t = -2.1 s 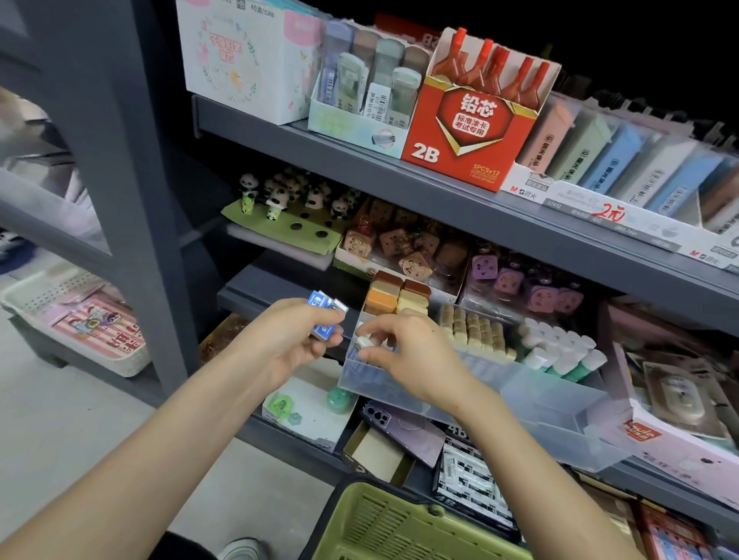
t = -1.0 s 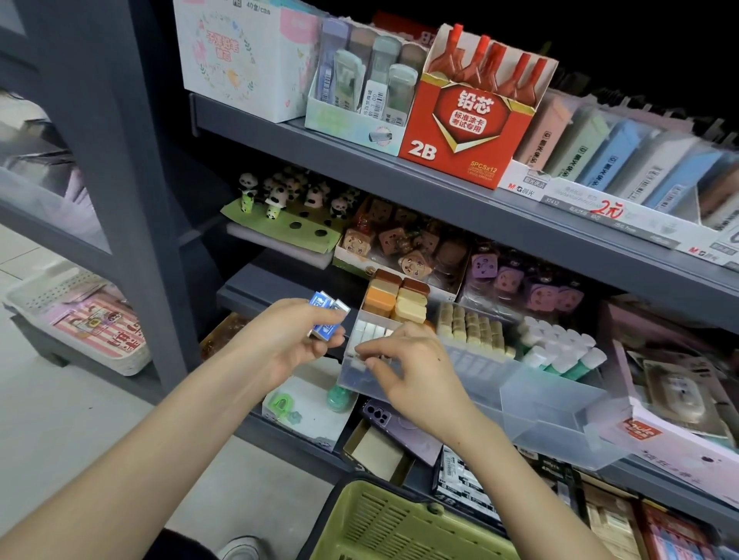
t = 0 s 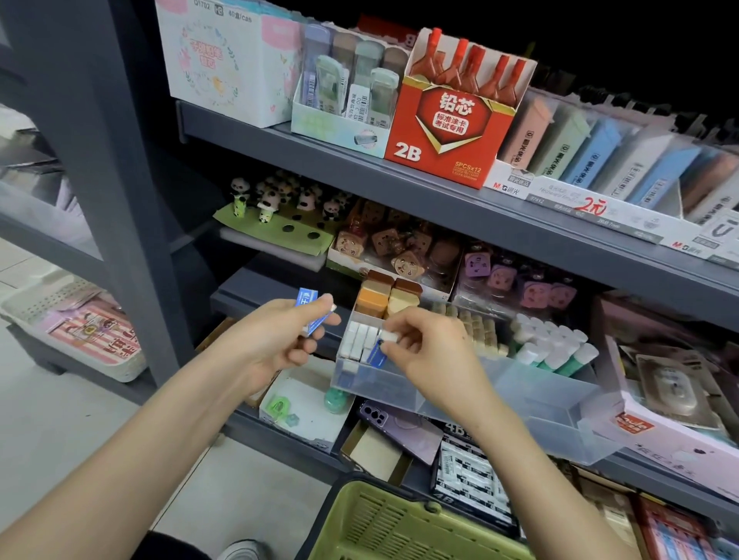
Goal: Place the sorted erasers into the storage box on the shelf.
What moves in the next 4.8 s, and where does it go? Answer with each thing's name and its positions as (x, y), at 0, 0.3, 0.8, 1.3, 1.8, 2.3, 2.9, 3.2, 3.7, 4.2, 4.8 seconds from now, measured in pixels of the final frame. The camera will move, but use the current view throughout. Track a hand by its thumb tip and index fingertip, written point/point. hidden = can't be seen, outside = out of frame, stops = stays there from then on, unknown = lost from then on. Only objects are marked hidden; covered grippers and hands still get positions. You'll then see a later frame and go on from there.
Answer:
bunch of blue-sleeved erasers: (311, 309) (317, 316) (319, 320) (326, 324) (335, 324) (332, 329) (354, 325) (372, 336) (421, 343) (402, 342) (392, 345)
blue-sleeved white eraser: hidden hidden hidden hidden (364, 328) (399, 359) (377, 375) hidden hidden hidden hidden
left hand: (332, 298)/(339, 324) (335, 315)/(335, 319) (335, 318)/(332, 319) (345, 324)/(342, 325) (360, 337)/(368, 332) (338, 304)/(350, 322) (344, 327)/(352, 317) (370, 324)/(376, 326) (406, 320)/(412, 333) (377, 335)/(391, 324) (370, 341)/(384, 332)
right hand: (383, 342)/(376, 327) (384, 343)/(375, 332) (389, 347)/(377, 337) (376, 354)/(357, 360) (368, 332)/(364, 317) (403, 358)/(390, 353) (385, 368)/(366, 354) (389, 345)/(387, 317) (416, 353)/(412, 329) (394, 347)/(403, 344) (386, 341)/(388, 329)

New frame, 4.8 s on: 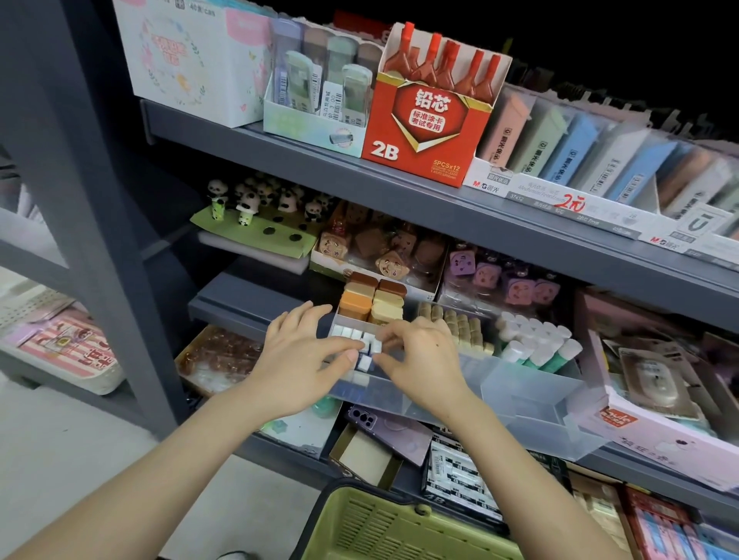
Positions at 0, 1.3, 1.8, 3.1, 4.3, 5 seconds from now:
handful of blue-sleeved erasers: hidden outside outside outside (314, 326) (317, 320)
blue-sleeved white eraser: hidden hidden hidden outside (413, 347) (385, 346)
left hand: (353, 344)/(368, 335) outside/(313, 539) outside/(315, 537) (419, 550)/outside (321, 310)/(331, 299) (323, 305)/(333, 298)
right hand: (371, 344)/(373, 332) outside outside outside (413, 346)/(409, 333) (384, 342)/(380, 328)

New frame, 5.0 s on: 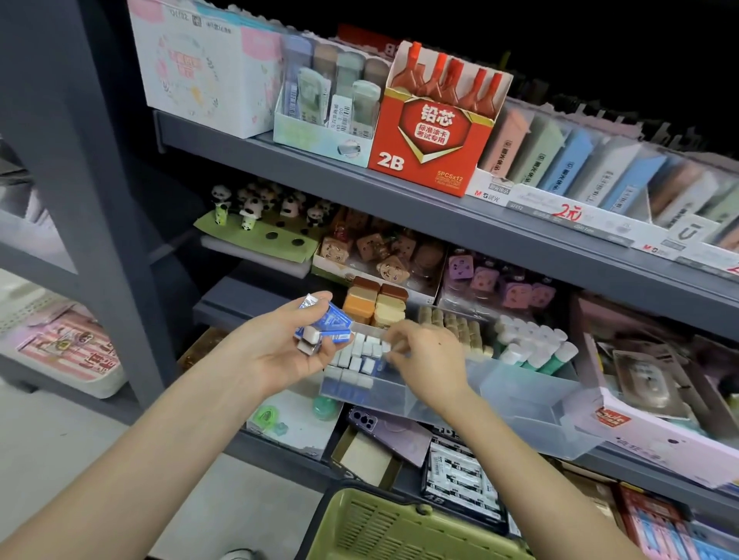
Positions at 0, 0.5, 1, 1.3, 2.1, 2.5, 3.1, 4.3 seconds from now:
handful of blue-sleeved erasers: (323, 324) (342, 340) (366, 345) (356, 339) (320, 321) (320, 326) (332, 330) (341, 325)
blue-sleeved white eraser: hidden hidden (387, 337) (399, 349) (384, 362) (374, 366) (382, 366) (415, 336)
left hand: (328, 310)/(338, 302) (349, 319)/(356, 315) (379, 328)/(385, 343) (379, 323)/(384, 338) (329, 320)/(335, 317) (328, 325)/(336, 320) (343, 339)/(347, 327) (361, 311)/(362, 321)
right hand: (386, 345)/(382, 331) (377, 338)/(374, 327) (389, 362)/(378, 313) (390, 370)/(397, 329) (372, 374)/(380, 355) (384, 372)/(372, 361) (403, 368)/(384, 360) (406, 349)/(411, 329)

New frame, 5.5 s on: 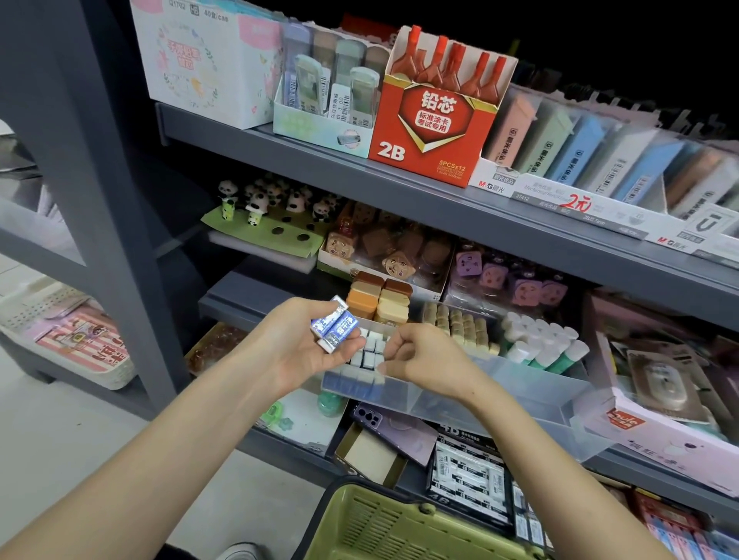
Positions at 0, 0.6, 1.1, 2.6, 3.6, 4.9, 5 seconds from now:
handful of blue-sleeved erasers: (335, 326) (360, 333) (346, 318) (387, 348) (388, 363) hidden hidden
blue-sleeved white eraser: hidden (379, 338) (406, 349) hidden hidden hidden hidden
left hand: (342, 309)/(354, 321) (362, 325)/(385, 338) (345, 313)/(360, 321) (395, 354)/(394, 335) (361, 348)/(362, 316) (317, 555)/(310, 510) (317, 557)/(310, 509)
right hand: (374, 367)/(385, 359) (380, 353)/(376, 327) (392, 357)/(404, 338) (393, 338)/(377, 314) (381, 374)/(384, 360) outside outside

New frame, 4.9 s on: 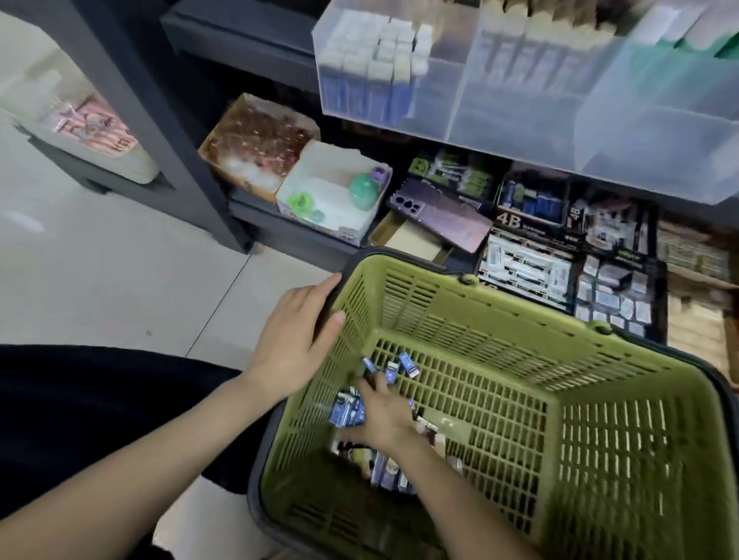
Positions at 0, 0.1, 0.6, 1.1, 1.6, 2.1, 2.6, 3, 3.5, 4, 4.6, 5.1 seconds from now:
cluster of blue-sleeved erasers: (356, 406) (356, 406) (361, 386) (399, 372) (409, 263) outside outside outside outside outside outside outside
blue-sleeved white eraser: hidden hidden hidden (423, 332) (510, 192) outside (471, 17) (445, 41) (443, 43) hidden hidden hidden
blue-sleeved white eraser: hidden hidden hidden hidden hidden hidden hidden hidden hidden outside (466, 14) (438, 57)
left hand: (342, 309)/(337, 276) (342, 312)/(337, 276) (343, 310)/(339, 273) (349, 287)/(360, 286) (455, 208)/(488, 237) outside outside outside outside outside outside outside
right hand: (336, 435)/(355, 377) (330, 428)/(353, 379) (355, 397)/(358, 363) (395, 341)/(408, 322) (437, 242)/(477, 136) outside (468, 13)/outside (433, 40)/(439, 23) (430, 38)/(447, 38) outside (443, 14)/(464, 4) (430, 37)/(427, 32)

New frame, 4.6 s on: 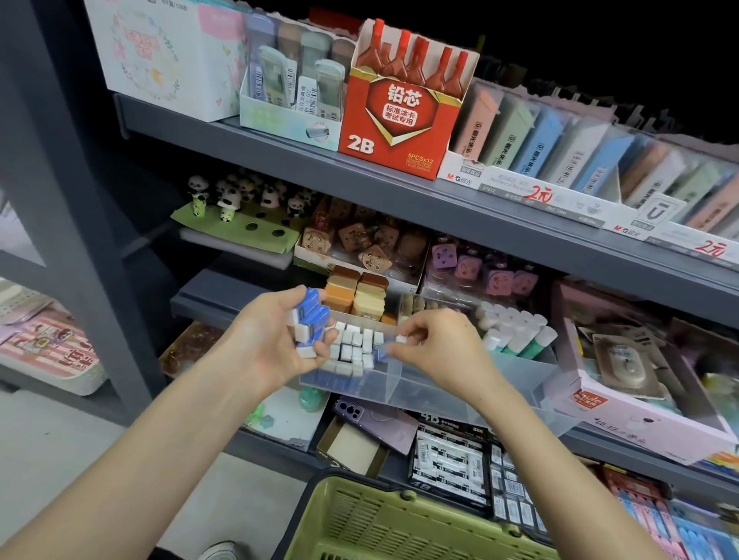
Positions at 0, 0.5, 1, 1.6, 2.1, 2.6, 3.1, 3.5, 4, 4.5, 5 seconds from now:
cluster of blue-sleeved erasers: (308, 322) (309, 322) (339, 334) (354, 362) (352, 367) (314, 332) (323, 336) (338, 354) (328, 334) (330, 340) (334, 341)
blue-sleeved white eraser: (394, 345) (376, 350) hidden hidden hidden hidden hidden hidden hidden hidden hidden
blue-sleeved white eraser: hidden hidden hidden (394, 313) (396, 330) (379, 359) (379, 364) hidden hidden hidden hidden
blue-sleeved white eraser: hidden hidden hidden hidden hidden hidden hidden (366, 326) (405, 336) (387, 339) hidden
left hand: (307, 293)/(332, 301) (307, 293)/(332, 301) (341, 302)/(369, 316) (386, 329)/(398, 329) (385, 330)/(397, 337) (314, 314)/(336, 299) (327, 317)/(342, 319) (364, 318)/(377, 333) (336, 331)/(348, 315) (341, 326)/(350, 329) (357, 313)/(365, 316)
right hand: (381, 344)/(392, 339) (372, 340)/(369, 333) (363, 316)/(360, 296) (389, 317)/(394, 319) (406, 332)/(404, 308) (363, 362)/(374, 349) (363, 353)/(373, 349) (368, 331)/(362, 315) (400, 328)/(409, 323) (374, 340)/(380, 327) (377, 316)/(375, 310)

